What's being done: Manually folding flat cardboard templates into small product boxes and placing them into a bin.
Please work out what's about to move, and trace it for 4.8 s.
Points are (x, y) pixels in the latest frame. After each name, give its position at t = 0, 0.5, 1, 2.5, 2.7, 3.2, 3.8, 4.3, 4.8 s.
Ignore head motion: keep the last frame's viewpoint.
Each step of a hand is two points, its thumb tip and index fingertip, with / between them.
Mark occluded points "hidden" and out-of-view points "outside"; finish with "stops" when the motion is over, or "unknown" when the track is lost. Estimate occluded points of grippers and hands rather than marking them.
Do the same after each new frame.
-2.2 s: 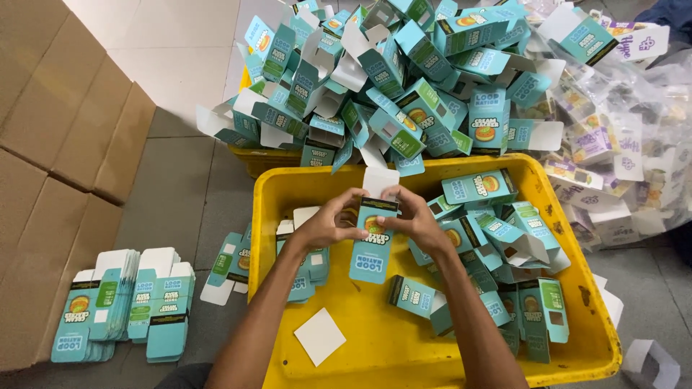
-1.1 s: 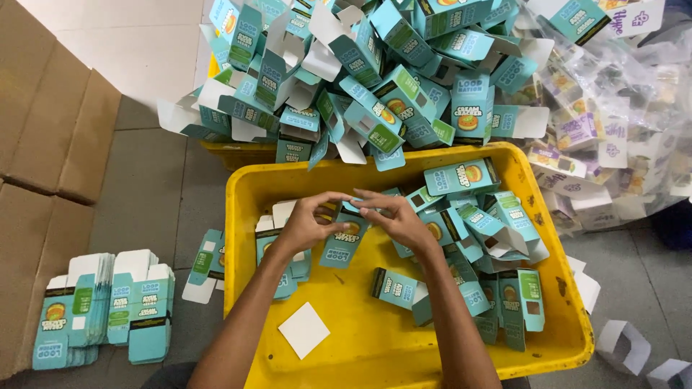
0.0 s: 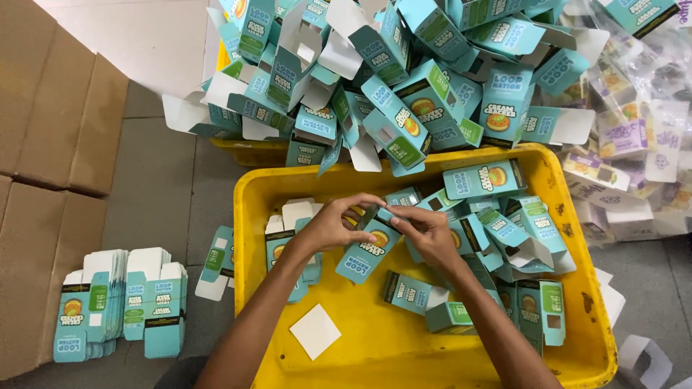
teal cream cracker box: (369, 246) (369, 244) (369, 246) (371, 246) (392, 254) (458, 242) stops
teal cream cracker box: (290, 244) (290, 244) (290, 244) (290, 244) (290, 244) (322, 260) (345, 250) (365, 247) (370, 233)
left hand: (374, 241)/(382, 201) (377, 239)/(382, 198) (373, 231)/(377, 194) (373, 221)/(379, 202) (372, 216)/(376, 199) (314, 188)/(305, 211) (340, 205)/(314, 229) (379, 242)/(384, 218) (389, 245)/(369, 235)
right hand: (393, 220)/(389, 208) (397, 219)/(391, 206) (387, 231)/(385, 199) (391, 223)/(394, 208) (394, 219)/(393, 206) (302, 291)/(296, 254) (358, 283)/(356, 208) (371, 275)/(374, 207) (389, 229)/(389, 210)

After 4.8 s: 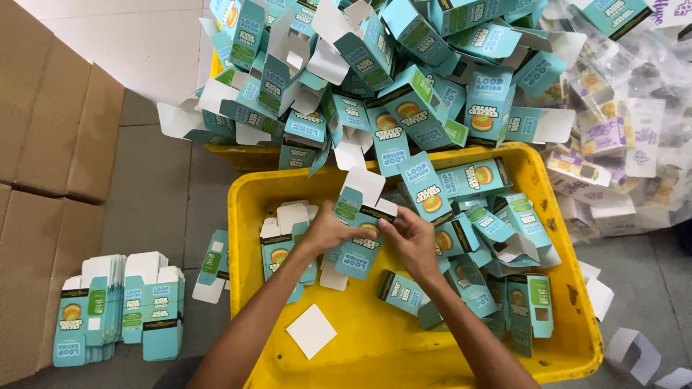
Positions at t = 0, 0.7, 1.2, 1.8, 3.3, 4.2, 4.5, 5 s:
teal cream cracker box: (360, 229) (365, 238) (367, 259) (370, 243) (366, 240) (368, 257) stops
teal cream cracker box: (425, 186) (425, 186) (425, 186) (425, 186) (425, 186) (425, 186) (423, 214) (439, 214)
left hand: (378, 241)/(359, 231) (365, 234)/(368, 192) (369, 246)/(364, 235) (375, 244)/(377, 218) (374, 224)/(378, 197) (340, 189)/(335, 204) (308, 177)/(305, 202) (384, 266)/(392, 240)
right hand: (378, 225)/(378, 207) (384, 230)/(387, 225) (378, 243)/(384, 241) (395, 227)/(390, 197) (377, 231)/(374, 202) (388, 215)/(388, 211) (413, 224)/(427, 181) (424, 248)/(438, 189)

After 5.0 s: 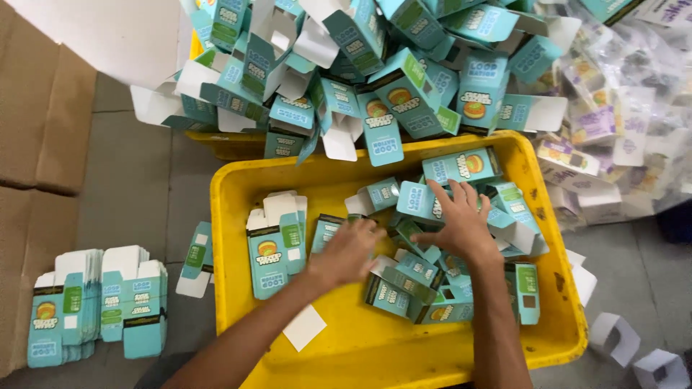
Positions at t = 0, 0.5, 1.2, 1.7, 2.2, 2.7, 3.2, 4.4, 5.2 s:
teal cream cracker box: (277, 246) (277, 246) (277, 246) (277, 246) (277, 246) (265, 255) (284, 253) (340, 278) (350, 265)
teal cream cracker box: (432, 204) (458, 299) (449, 269) outside outside outside hidden hidden hidden
left hand: (375, 258)/(383, 232) (399, 284)/(397, 284) (348, 297)/(353, 293) (352, 311)/(352, 290) (245, 316)/(207, 293) (254, 321)/(219, 302) (256, 320)/(215, 299) (368, 282)/(360, 265) (364, 269)/(352, 248)
right hand: (415, 240)/(430, 181) (440, 312)/(460, 256) (435, 287)/(464, 248) outside (313, 250)/(312, 227) (293, 256)/(309, 240) (318, 245)/(321, 241) (357, 260)/(366, 249) (364, 256)/(369, 235)

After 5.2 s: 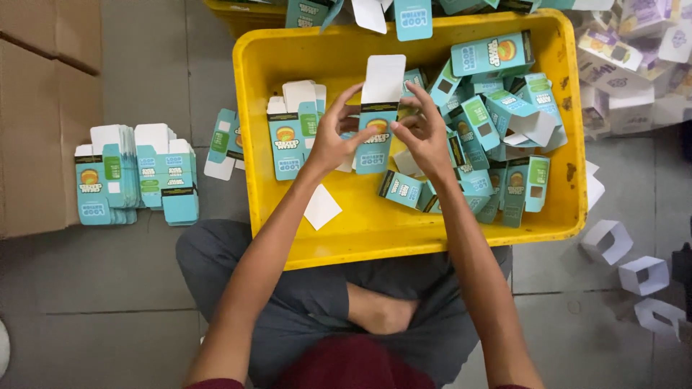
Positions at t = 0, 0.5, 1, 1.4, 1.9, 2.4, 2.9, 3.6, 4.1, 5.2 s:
teal cream cracker box: (377, 124) (381, 153) (373, 148) (374, 150) (373, 159) (373, 164) (370, 163) (373, 169) (375, 154) (391, 116)
left hand: (384, 147)/(372, 125) (382, 147)/(379, 116) (380, 147)/(367, 95) (383, 150)/(374, 101) (384, 154)/(382, 112) (385, 161)/(385, 114) (385, 160)/(385, 113) (384, 164)/(388, 124) (381, 139)/(376, 103) (259, 105)/(245, 82)
right hand: (385, 133)/(393, 109) (391, 133)/(392, 130) (390, 131)/(387, 118) (396, 124)/(390, 111) (394, 126)/(390, 114) (390, 127)/(392, 121) (391, 128)/(390, 120) (387, 137)/(387, 132) (386, 131)/(387, 106) (405, 111)/(440, 80)

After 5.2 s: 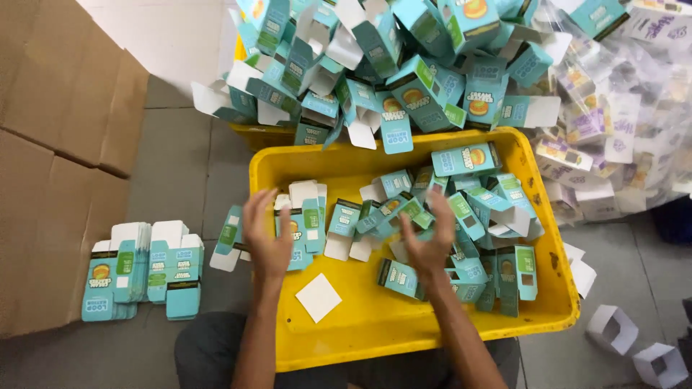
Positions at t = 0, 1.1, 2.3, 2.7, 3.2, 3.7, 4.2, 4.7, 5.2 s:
teal cream cracker box: (302, 224) (349, 215) (380, 188) (381, 201) (377, 204) (368, 203) (373, 205) stops
left hand: (286, 205)/(277, 188) (346, 204)/(356, 197) (371, 188)/(366, 146) (369, 195)/(369, 158) (370, 197)/(375, 174) (367, 195)/(367, 162) (374, 199)/(374, 163) (375, 198)/(380, 167) (376, 198)/(382, 171)
right hand: (403, 210)/(428, 188) (351, 247)/(353, 173) (389, 181)/(401, 153) (395, 181)/(393, 160) (398, 176)/(396, 154) (385, 196)/(382, 179) (387, 184)/(386, 174) stops

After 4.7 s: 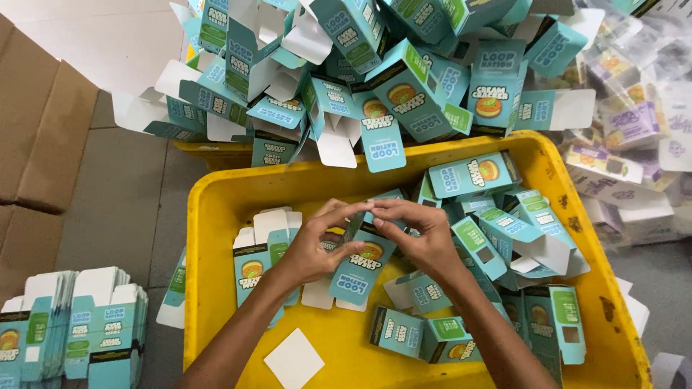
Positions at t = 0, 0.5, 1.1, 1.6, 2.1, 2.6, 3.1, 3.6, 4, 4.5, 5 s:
left hand: (365, 243)/(369, 200) (364, 243)/(371, 206) (366, 252)/(377, 214) (361, 239)/(365, 204) (356, 232)/(356, 196) stops
right hand: (377, 224)/(372, 213) (375, 224)/(372, 209) (375, 229)/(378, 229) (369, 236)/(365, 218) (374, 229)/(377, 203) (373, 226)/(374, 203) (379, 221)/(381, 202) (383, 221)/(386, 205) (386, 218)/(382, 205) (385, 213)/(380, 207) (381, 217)/(382, 201)

